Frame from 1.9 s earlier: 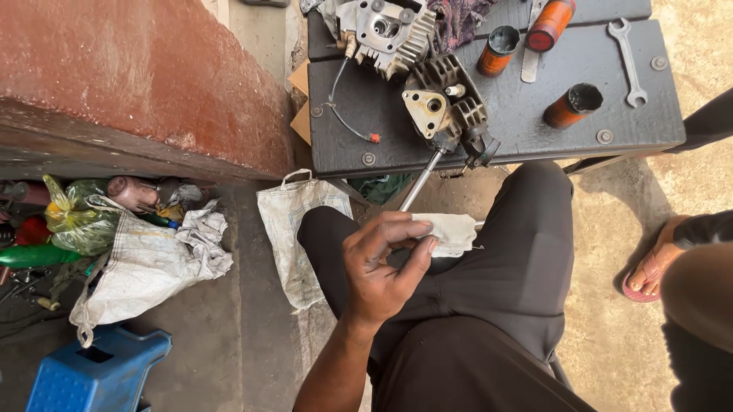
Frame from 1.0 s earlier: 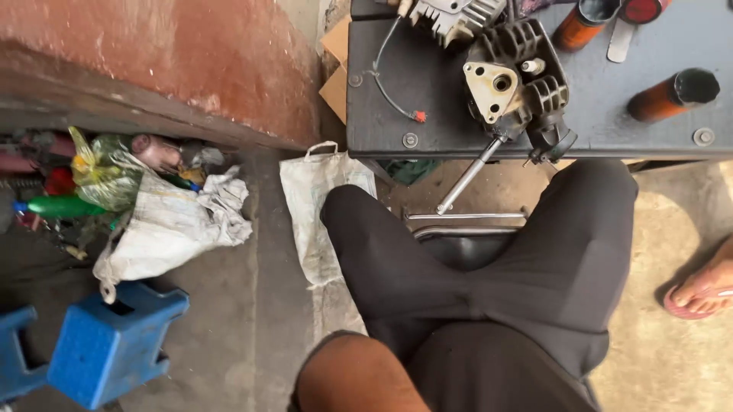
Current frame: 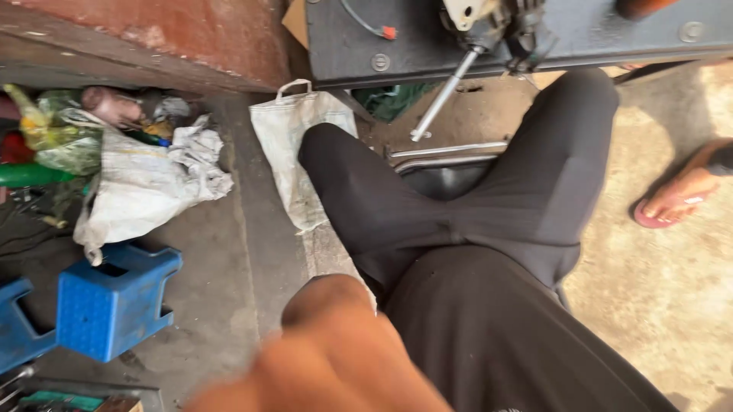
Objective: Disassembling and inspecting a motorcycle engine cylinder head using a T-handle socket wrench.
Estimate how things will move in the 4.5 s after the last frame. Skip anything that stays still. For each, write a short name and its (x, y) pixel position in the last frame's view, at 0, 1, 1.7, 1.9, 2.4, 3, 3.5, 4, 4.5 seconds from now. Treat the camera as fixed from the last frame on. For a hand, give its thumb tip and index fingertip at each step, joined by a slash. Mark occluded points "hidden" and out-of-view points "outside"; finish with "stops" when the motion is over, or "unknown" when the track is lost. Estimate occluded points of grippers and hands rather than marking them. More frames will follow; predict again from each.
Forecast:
T-handle socket wrench: (436, 108) (425, 149) (431, 167) (433, 173) (436, 170) (441, 163) (444, 155) (437, 154) (438, 158)
dark finned cylinder head with triangular plate: (493, 17) (501, 32) (497, 35) (492, 55) (490, 51) (492, 43) (492, 35) (481, 32) (484, 37)
left hand: (305, 340)/(256, 342) (431, 172)/(425, 151) unknown
right hand: (560, 120)/outside (474, 101)/(547, 3) (466, 111)/outside (457, 124)/outside (461, 116)/outside (454, 121)/outside (464, 103)/outside (457, 97)/outside (456, 101)/outside

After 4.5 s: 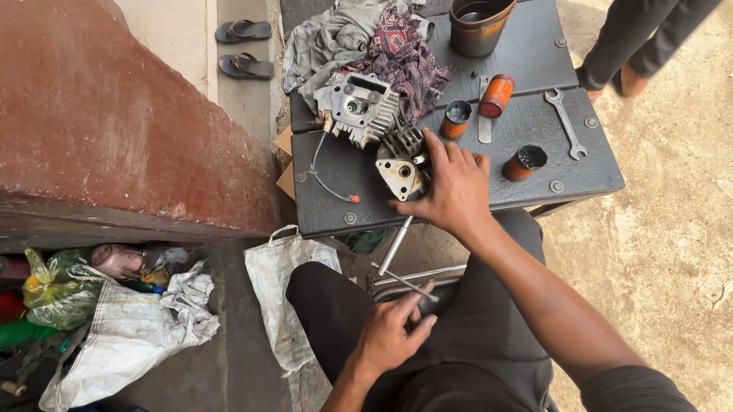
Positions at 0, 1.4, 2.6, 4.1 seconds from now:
left hand: (411, 296)/(407, 266) (385, 273)/(385, 254) (418, 298)/(405, 265) (399, 288)/(387, 267)

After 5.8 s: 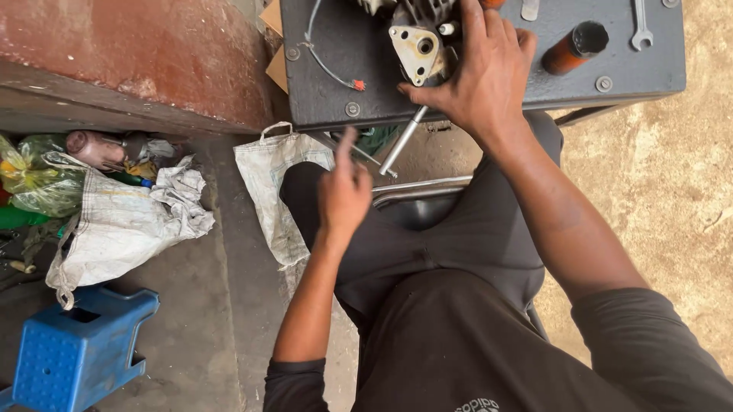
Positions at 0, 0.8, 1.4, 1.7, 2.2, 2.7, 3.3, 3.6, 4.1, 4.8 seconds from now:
left hand: (367, 174)/(360, 139) (414, 211)/(407, 173) (406, 198)/(388, 155) (393, 188)/(374, 150) (415, 199)/(407, 157) (385, 179)/(374, 142) (383, 187)/(365, 151) (382, 186)/(359, 148) (426, 218)/(403, 175) (422, 207)/(415, 170)

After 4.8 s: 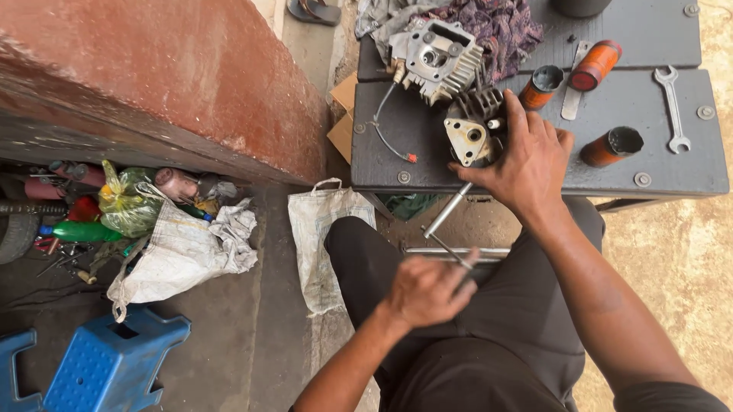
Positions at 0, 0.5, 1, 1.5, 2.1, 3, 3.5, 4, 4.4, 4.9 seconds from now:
left hand: (453, 267)/(451, 233) (426, 244)/(427, 217) (448, 271)/(455, 237) (417, 244)/(415, 217) (434, 261)/(426, 243) (449, 286)/(454, 250) (417, 242)/(423, 216) (448, 286)/(456, 250) (445, 281)/(458, 249) (430, 255)/(433, 240)

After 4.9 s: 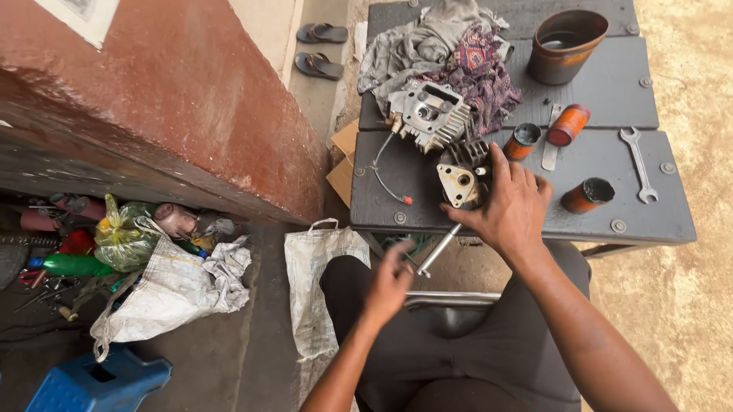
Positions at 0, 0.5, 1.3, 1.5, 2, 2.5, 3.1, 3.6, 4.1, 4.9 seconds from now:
left hand: (424, 286)/(426, 272) (425, 300)/(429, 275) (412, 283)/(414, 263) (443, 311)/(446, 288) (423, 286)/(424, 267) (440, 313)/(448, 283) (437, 302)/(441, 273) (424, 281)/(423, 274) (433, 294)/(438, 266) (447, 316)/(457, 285)

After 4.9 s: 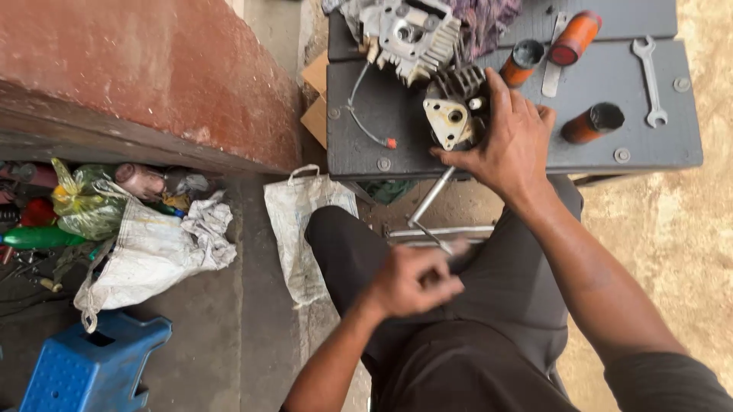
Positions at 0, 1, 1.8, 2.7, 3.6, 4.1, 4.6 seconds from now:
left hand: (442, 277)/(451, 244) (443, 273)/(440, 245) (419, 239)/(421, 209) (446, 270)/(439, 249) (395, 229)/(388, 204) (408, 241)/(396, 225) (462, 291)/(448, 250)
right hand: (438, 163)/(493, 73) (437, 163)/(491, 70) (438, 162)/(490, 69) (435, 164)/(495, 63) stops

